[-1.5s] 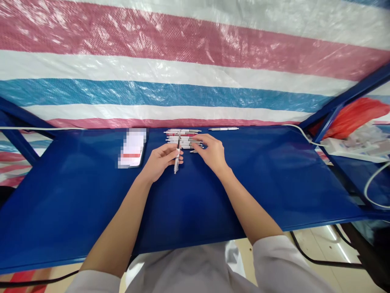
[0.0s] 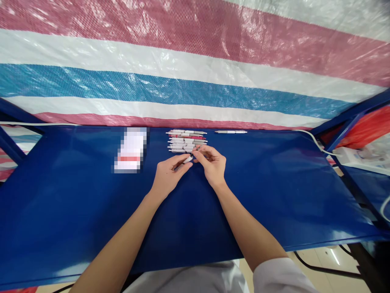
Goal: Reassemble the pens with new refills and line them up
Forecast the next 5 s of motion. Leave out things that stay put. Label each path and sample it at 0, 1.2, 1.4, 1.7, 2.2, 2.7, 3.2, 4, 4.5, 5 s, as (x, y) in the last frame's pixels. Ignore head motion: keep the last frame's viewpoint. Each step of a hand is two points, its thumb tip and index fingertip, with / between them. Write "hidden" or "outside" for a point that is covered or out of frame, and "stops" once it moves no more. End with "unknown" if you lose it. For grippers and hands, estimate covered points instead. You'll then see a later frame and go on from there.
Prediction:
white pen barrel: (186, 160) (182, 158) (182, 159) (179, 156) (179, 155) (185, 162) (177, 155) stops
black pen refill: (194, 155) (206, 151) (203, 154) (201, 153) (199, 154) (196, 159) (195, 158) (199, 156) stops
left hand: (191, 164)/(190, 156) (184, 155)/(178, 150) (184, 157)/(178, 150) (181, 155)/(176, 148) (183, 155)/(177, 150) (185, 162)/(186, 159) (179, 155)/(173, 148) (179, 155)/(175, 146) stops
right hand: (194, 153)/(197, 152) (209, 146)/(208, 141) (206, 147)/(204, 141) (206, 146)/(203, 142) (201, 149)/(201, 147) (198, 155)/(198, 153) (199, 151)/(200, 149) (202, 155)/(196, 151) (203, 156)/(198, 152) (205, 149)/(205, 146)

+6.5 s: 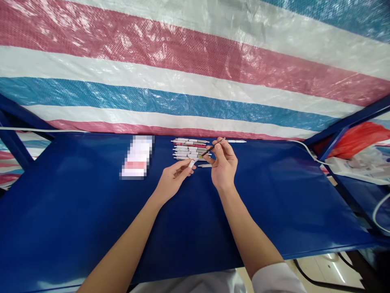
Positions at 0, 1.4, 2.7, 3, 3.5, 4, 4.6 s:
black pen refill: (208, 151) (197, 159) (192, 153) (192, 153) (191, 153) (190, 152) (195, 157)
gray pen grip tip: (205, 166) (205, 166) hidden hidden (202, 165) (207, 154) (214, 145)
left hand: (193, 168)/(194, 161) (192, 168)/(193, 162) (188, 163)/(188, 157) (189, 163)/(188, 157) (187, 163)/(187, 156) (187, 163)/(186, 158) (187, 167)/(189, 161)
right hand: (217, 144)/(217, 139) (201, 156)/(200, 154) (207, 166)/(202, 166) (207, 166)/(200, 165) (199, 163)/(196, 156) (207, 152)/(208, 145) (215, 142)/(219, 137)

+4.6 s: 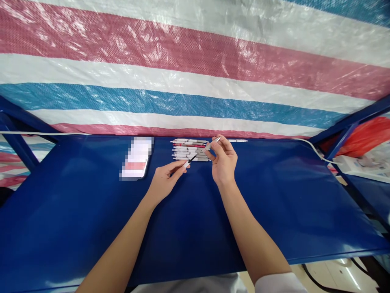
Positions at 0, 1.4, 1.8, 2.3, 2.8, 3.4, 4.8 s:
white pen barrel: (185, 165) (184, 170) (189, 167) (191, 172) (193, 172) stops
gray pen grip tip: (211, 146) (201, 158) (200, 160) (202, 161) stops
left hand: (186, 167)/(188, 161) (187, 169)/(191, 164) (188, 169)/(192, 163) (193, 173)/(196, 168) stops
right hand: (213, 142)/(218, 137) (201, 158)/(206, 156) (201, 158)/(207, 158) (203, 159)/(206, 155) (205, 156)/(206, 153) (206, 155)/(210, 153) (206, 154)/(211, 157)

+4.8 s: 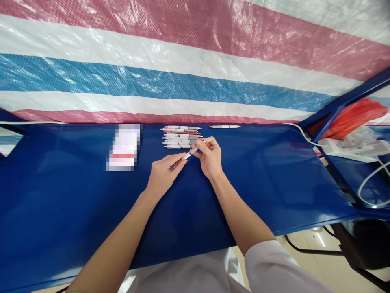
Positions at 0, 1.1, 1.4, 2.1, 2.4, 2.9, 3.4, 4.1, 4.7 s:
white pen barrel: (185, 158) (181, 168) (182, 168) (181, 167) (186, 160) (181, 169) (186, 158) stops

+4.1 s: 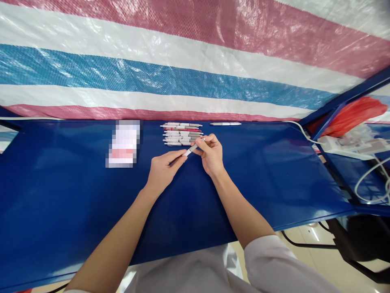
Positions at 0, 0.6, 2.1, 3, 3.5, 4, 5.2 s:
white pen barrel: (186, 154) (186, 155) (181, 146) (177, 141) (181, 142) (188, 139) (221, 144)
gray pen grip tip: (194, 146) (195, 147) (188, 134) (156, 131) (156, 138) (162, 143) (204, 145)
left hand: (186, 157)/(188, 151) (187, 158)/(188, 153) (183, 149)/(182, 143) (178, 141)/(167, 134) (172, 139)/(168, 138) (172, 139)/(173, 142) (195, 176)/(202, 162)
right hand: (197, 138)/(204, 143) (198, 140)/(201, 142) (205, 132)/(199, 134) (185, 150)/(184, 143) (188, 146)/(188, 141) (195, 140)/(196, 135) (240, 135)/(229, 145)

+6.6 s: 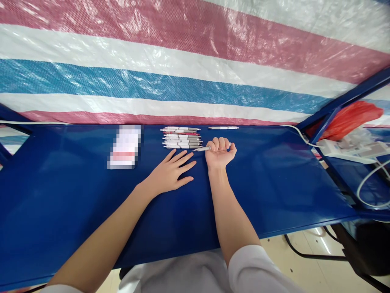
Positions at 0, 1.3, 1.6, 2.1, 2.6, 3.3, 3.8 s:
right hand: (233, 141)/(227, 150) (234, 142)/(227, 148) (233, 142)/(227, 148) (239, 140)/(228, 147) (239, 140)/(227, 146) (241, 143)/(224, 153) (230, 137)/(222, 136)

